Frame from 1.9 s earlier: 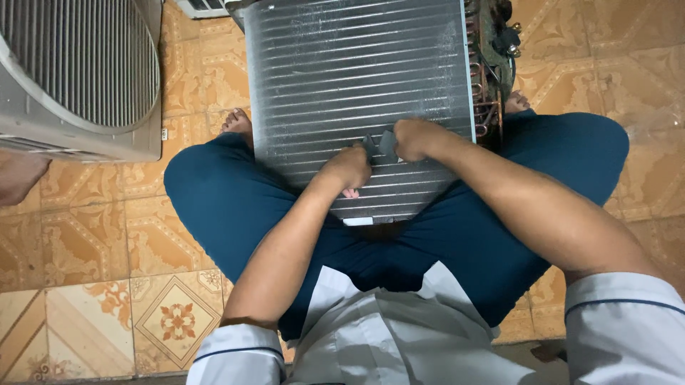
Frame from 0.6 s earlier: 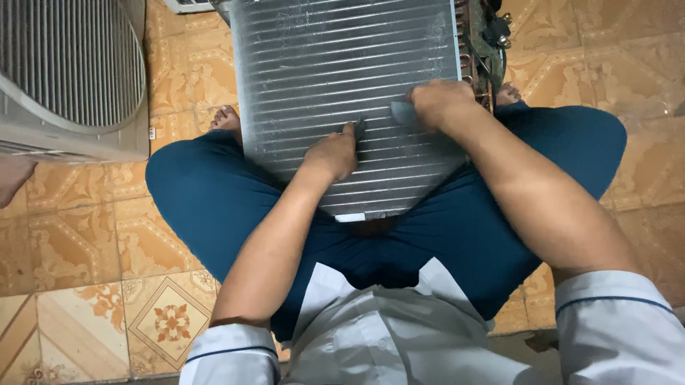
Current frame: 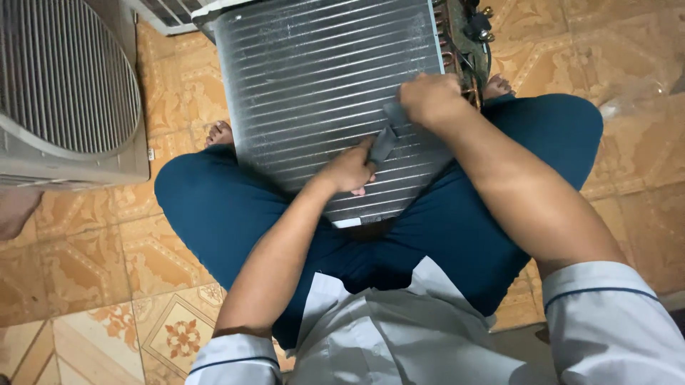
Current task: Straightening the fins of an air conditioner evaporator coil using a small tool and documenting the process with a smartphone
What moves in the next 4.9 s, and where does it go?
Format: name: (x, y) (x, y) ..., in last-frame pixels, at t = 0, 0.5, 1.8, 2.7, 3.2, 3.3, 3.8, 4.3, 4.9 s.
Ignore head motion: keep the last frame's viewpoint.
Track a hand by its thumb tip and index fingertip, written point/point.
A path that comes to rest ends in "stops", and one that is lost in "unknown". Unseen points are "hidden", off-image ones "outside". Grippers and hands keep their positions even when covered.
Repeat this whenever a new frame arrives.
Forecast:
flat gray metal strip: (382, 145) (379, 141) (363, 139) (383, 135) (385, 135) (388, 134) (391, 129) (390, 134) (390, 137)
left hand: (369, 164)/(367, 143) (363, 165)/(364, 142) (347, 165)/(352, 132) (360, 165)/(376, 131) (372, 167)/(373, 154) (374, 170)/(377, 152) (377, 174)/(380, 141) (388, 179)/(383, 144) (389, 182)/(385, 152)
right hand: (418, 104)/(420, 108) (418, 101)/(419, 108) (426, 96)/(433, 95) (433, 100)/(435, 104) (431, 100)/(432, 104) stops

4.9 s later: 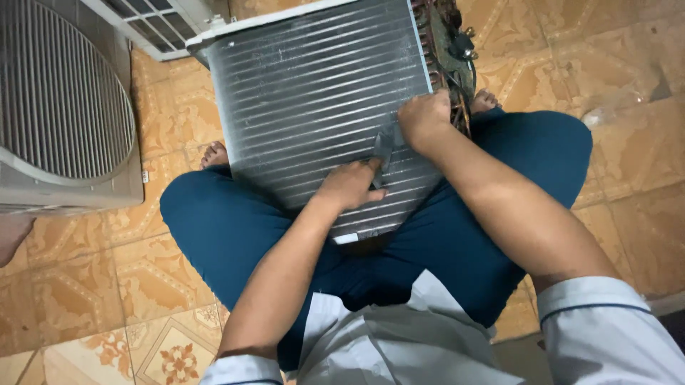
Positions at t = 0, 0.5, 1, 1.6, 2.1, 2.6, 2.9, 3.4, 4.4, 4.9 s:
flat gray metal strip: (382, 150) (382, 146) (376, 143) (373, 137) (369, 138) (372, 140) (372, 143) (372, 142) (386, 145) (385, 147)
metal strip with white band: (395, 135) (398, 132) (401, 133) (407, 126) (407, 123) (403, 125) (404, 126) (401, 126) (402, 128) (398, 132)
left hand: (384, 194)/(378, 164) (382, 191)/(377, 161) (374, 183)/(368, 155) (359, 178)/(367, 146) (363, 174)/(363, 144) (369, 176)/(365, 147) (369, 177)/(366, 148) (367, 176)/(366, 148) (378, 173)/(380, 150) (379, 176)/(381, 150)

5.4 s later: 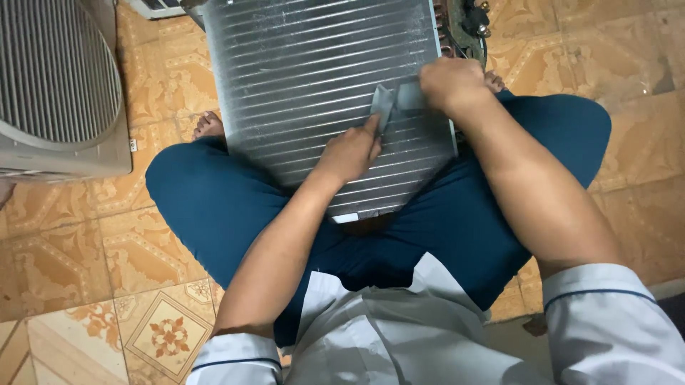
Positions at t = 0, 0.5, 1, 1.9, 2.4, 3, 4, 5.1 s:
flat gray metal strip: (381, 108) (373, 115) (382, 124) (367, 95) (370, 113) (372, 120) (367, 118) (366, 127)
metal strip with white band: (412, 96) (415, 106) (401, 111) (419, 85) (423, 100) (415, 106) (419, 34) (392, 97)
left hand: (376, 145)/(377, 116) (367, 156)/(367, 130) (377, 161)/(380, 138) (360, 144)/(359, 104) (363, 153)/(362, 122) (364, 159)/(361, 137) (357, 152)/(361, 121) (360, 163)/(359, 143)
right hand: (439, 88)/(441, 89) (439, 94)/(439, 96) (430, 101)/(430, 102) (452, 98)/(455, 87) (457, 91)/(455, 85) (447, 104)/(448, 92) (434, 71)/(417, 14) (404, 110)/(416, 78)

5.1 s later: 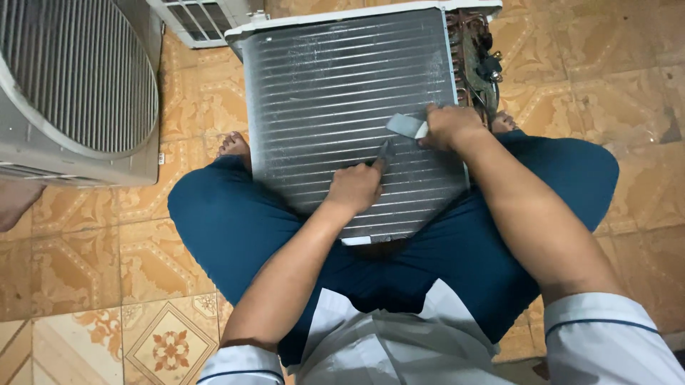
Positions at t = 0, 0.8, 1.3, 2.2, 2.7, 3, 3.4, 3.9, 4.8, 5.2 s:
flat gray metal strip: (384, 154) (374, 175) (378, 166) (395, 165) (393, 165) (393, 168) (397, 169) (396, 160) (408, 161) (407, 165)
metal strip with white band: (410, 127) (437, 130) (445, 133) (439, 137) (432, 148) (429, 154) (427, 156) (436, 139) (428, 145) (430, 148)
left hand: (377, 187)/(376, 169) (351, 195)/(361, 190) (363, 192)/(363, 178) (374, 184)/(376, 162) (375, 182)/(372, 167) (378, 183)/(374, 172) (381, 186)/(377, 172) (377, 181)/(377, 156) (393, 192)/(393, 163) (399, 196)/(396, 166)
right hand: (421, 141)/(434, 112) (453, 145)/(460, 139) (469, 129)/(471, 125) (463, 125)/(461, 128) (457, 145)/(459, 135) (459, 151)/(457, 140) (455, 159)/(452, 147) (462, 135)/(462, 131) (454, 135)/(454, 135) (454, 133)/(452, 136)

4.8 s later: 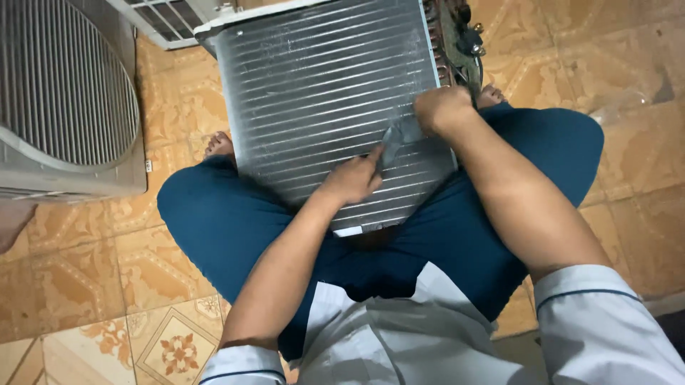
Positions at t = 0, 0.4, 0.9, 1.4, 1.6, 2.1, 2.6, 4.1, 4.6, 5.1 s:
flat gray metal strip: (390, 145) (389, 150) (380, 140) (342, 100) (337, 98) (352, 116) (372, 126) (375, 128) (370, 140) (369, 139)
metal strip with white band: (411, 128) (413, 130) (409, 123) (380, 68) (376, 74) (391, 104) (413, 106) (414, 114) stops
left hand: (377, 179)/(375, 150) (383, 182)/(378, 152) (376, 171)/(368, 140) (337, 131)/(320, 101) (336, 129)/(334, 109) (340, 143)/(344, 134) (355, 159)/(357, 131) (361, 171)/(371, 139) (362, 175)/(364, 138) (354, 180)/(364, 148)
right hand: (435, 115)/(436, 115) (435, 113)/(435, 117) (438, 115)/(436, 113) (406, 91)/(401, 60) (396, 98)/(390, 65) (415, 115)/(405, 88) (439, 99)/(439, 99) (441, 100)/(439, 98) (439, 105)/(435, 102) (437, 102)/(433, 102)

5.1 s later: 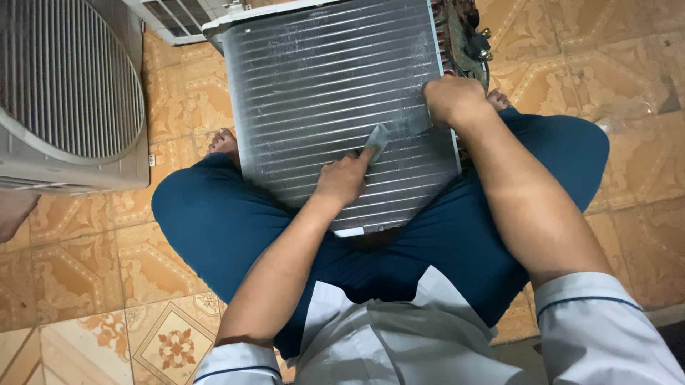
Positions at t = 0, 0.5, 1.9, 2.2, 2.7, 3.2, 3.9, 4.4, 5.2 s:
flat gray metal strip: (376, 142) (375, 143) (373, 144) (374, 143) (377, 143) (373, 138) (287, 124) (255, 156) (259, 168)
metal strip with white band: (420, 120) (420, 120) (418, 119) (418, 118) (420, 118) (424, 124) (414, 104) (298, 164) (301, 179)
left hand: (359, 182)/(371, 151) (358, 186)/(370, 159) (360, 186)/(368, 154) (361, 186)/(369, 154) (361, 184)/(367, 147) (363, 173)/(359, 137) (257, 143)/(257, 123) (236, 177)/(237, 156) (253, 180)/(247, 163)
right hand: (445, 107)/(441, 107) (444, 106)/(441, 108) (444, 111)/(439, 107) (444, 107)/(439, 107) (448, 107)/(446, 106) (452, 121)/(451, 113) (433, 113)/(439, 111) (288, 160)/(294, 161) (287, 171)/(295, 169)

